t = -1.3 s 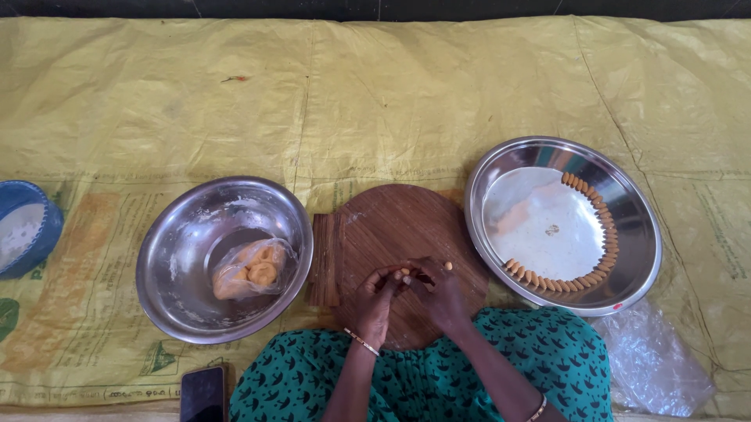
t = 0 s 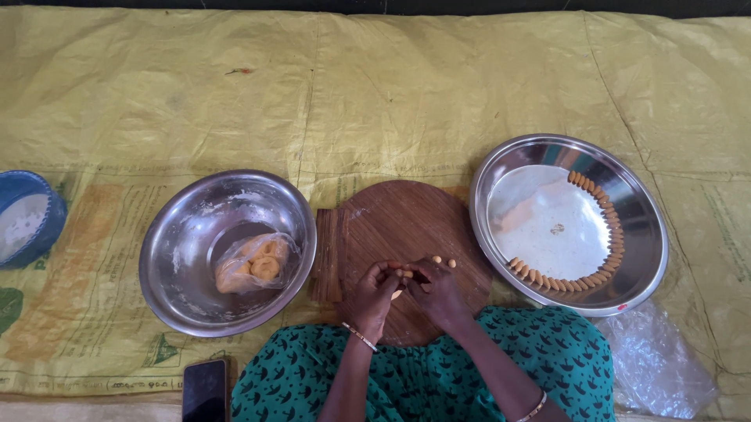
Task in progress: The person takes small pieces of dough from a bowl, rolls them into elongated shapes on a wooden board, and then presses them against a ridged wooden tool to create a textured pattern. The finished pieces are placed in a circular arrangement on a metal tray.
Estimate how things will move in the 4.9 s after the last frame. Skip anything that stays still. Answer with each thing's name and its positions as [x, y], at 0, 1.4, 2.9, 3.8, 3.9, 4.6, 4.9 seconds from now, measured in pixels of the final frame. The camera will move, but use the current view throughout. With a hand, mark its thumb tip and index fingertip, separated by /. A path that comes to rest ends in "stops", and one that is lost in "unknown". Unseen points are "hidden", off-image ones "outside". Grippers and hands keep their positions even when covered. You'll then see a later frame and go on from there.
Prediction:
small dough ball: [407, 273] hidden hidden hidden hidden [443, 244] [429, 242]
left hand: [398, 271]/[400, 267] [401, 283]/[399, 275] [383, 261]/[404, 260] [354, 263]/[385, 243] [339, 262]/[368, 243] [352, 261]/[374, 250] [357, 260]/[377, 252]
right hand: [406, 283]/[405, 266] [413, 296]/[414, 290] [395, 264]/[398, 227] [382, 283]/[377, 256] [381, 302]/[372, 277] [446, 245]/[446, 240] [437, 266]/[436, 250]

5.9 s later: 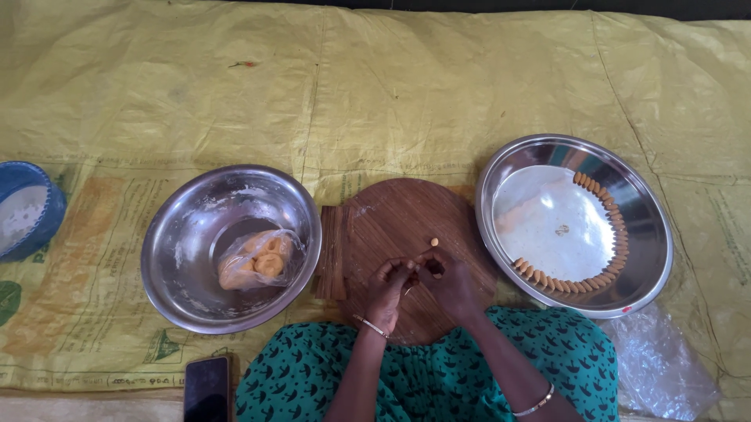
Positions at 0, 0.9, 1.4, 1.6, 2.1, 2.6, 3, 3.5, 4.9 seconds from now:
short dough log: [405, 285] [405, 285] [400, 293] [395, 298] [395, 298] [395, 298] [395, 298] [389, 293] [372, 278]
left hand: [411, 263]/[413, 263] [389, 259]/[393, 253] [382, 259]/[390, 253] [395, 267]/[403, 253] [387, 264]/[427, 247] [378, 269]/[408, 250] [372, 262]/[411, 252] [391, 268]/[396, 265] [380, 273]/[380, 274]
right hand: [420, 270]/[422, 262] [417, 277]/[417, 271] [406, 292]/[407, 285] [423, 249]/[419, 235] [371, 276]/[368, 236] [382, 283]/[381, 256] [409, 301]/[399, 281] [444, 273]/[432, 264] [426, 268]/[423, 267]

